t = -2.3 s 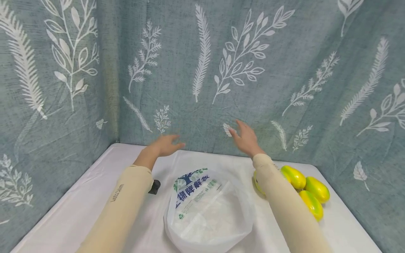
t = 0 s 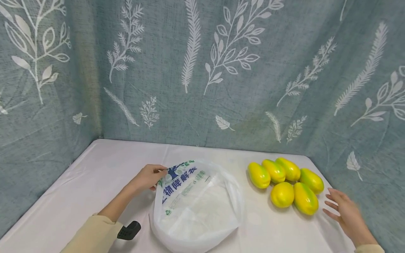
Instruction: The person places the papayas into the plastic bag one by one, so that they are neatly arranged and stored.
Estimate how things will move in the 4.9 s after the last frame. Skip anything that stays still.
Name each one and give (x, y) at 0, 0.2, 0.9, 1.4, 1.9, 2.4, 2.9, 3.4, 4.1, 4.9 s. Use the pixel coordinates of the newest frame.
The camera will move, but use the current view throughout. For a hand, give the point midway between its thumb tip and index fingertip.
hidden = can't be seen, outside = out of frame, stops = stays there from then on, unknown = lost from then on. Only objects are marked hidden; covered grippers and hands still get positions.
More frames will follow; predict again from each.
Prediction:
yellow-green papaya: (306, 199) (306, 199) (302, 201) (309, 186) (266, 168) (229, 173) (207, 186) (201, 181) (192, 181) (197, 184)

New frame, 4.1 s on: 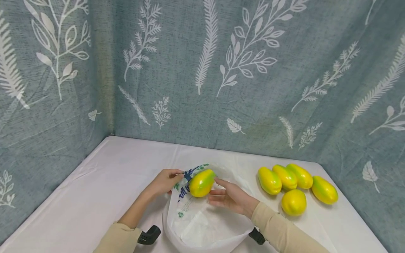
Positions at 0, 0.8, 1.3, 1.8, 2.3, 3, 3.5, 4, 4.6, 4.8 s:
right hand: (207, 178) (213, 178) (223, 172) (254, 164) (290, 168) (306, 188) (298, 193) (294, 188) stops

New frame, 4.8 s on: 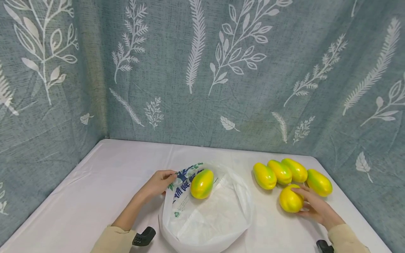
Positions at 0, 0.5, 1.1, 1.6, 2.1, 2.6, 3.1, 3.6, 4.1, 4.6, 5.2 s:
yellow papaya: (291, 199) (295, 200) (292, 189) (271, 183) (251, 182) (230, 193) (214, 205) (199, 215) (186, 225) stops
right hand: (286, 185) (290, 186) (289, 177) (268, 170) (246, 168) (223, 178) (205, 187) (188, 197) (174, 206) (172, 206) (180, 201)

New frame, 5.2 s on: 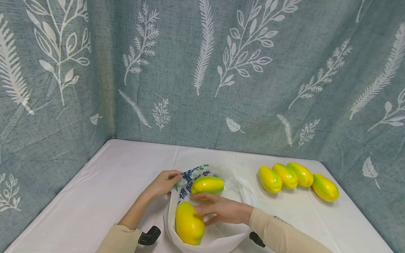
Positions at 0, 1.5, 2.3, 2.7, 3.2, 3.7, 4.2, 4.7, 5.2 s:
right hand: (188, 200) (273, 166) (307, 173) (329, 174) (341, 178) (342, 180) (334, 179) (323, 181) (326, 185)

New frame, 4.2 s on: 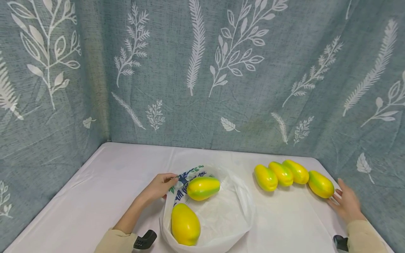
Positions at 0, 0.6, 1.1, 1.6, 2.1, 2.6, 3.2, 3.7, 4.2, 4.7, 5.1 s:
yellow-green papaya: (321, 184) (320, 187) (322, 189) (333, 184) (322, 170) (295, 166) (261, 178) (237, 193) (220, 215) (218, 225) (220, 232)
right hand: (331, 178) (320, 180) (323, 184) (328, 177) (321, 168) (293, 162) (261, 169) (237, 181) (218, 198) (215, 208) (214, 215)

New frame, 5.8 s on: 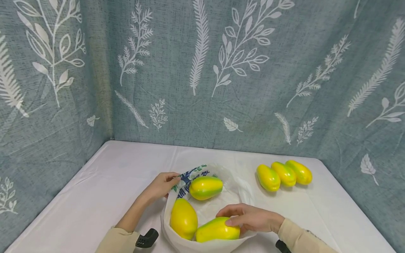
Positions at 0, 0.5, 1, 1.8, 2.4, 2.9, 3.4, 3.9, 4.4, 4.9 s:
right hand: (213, 215) (212, 213) (215, 212) (246, 168) (288, 155) (310, 154) (316, 162) (301, 164) (297, 163) (293, 166)

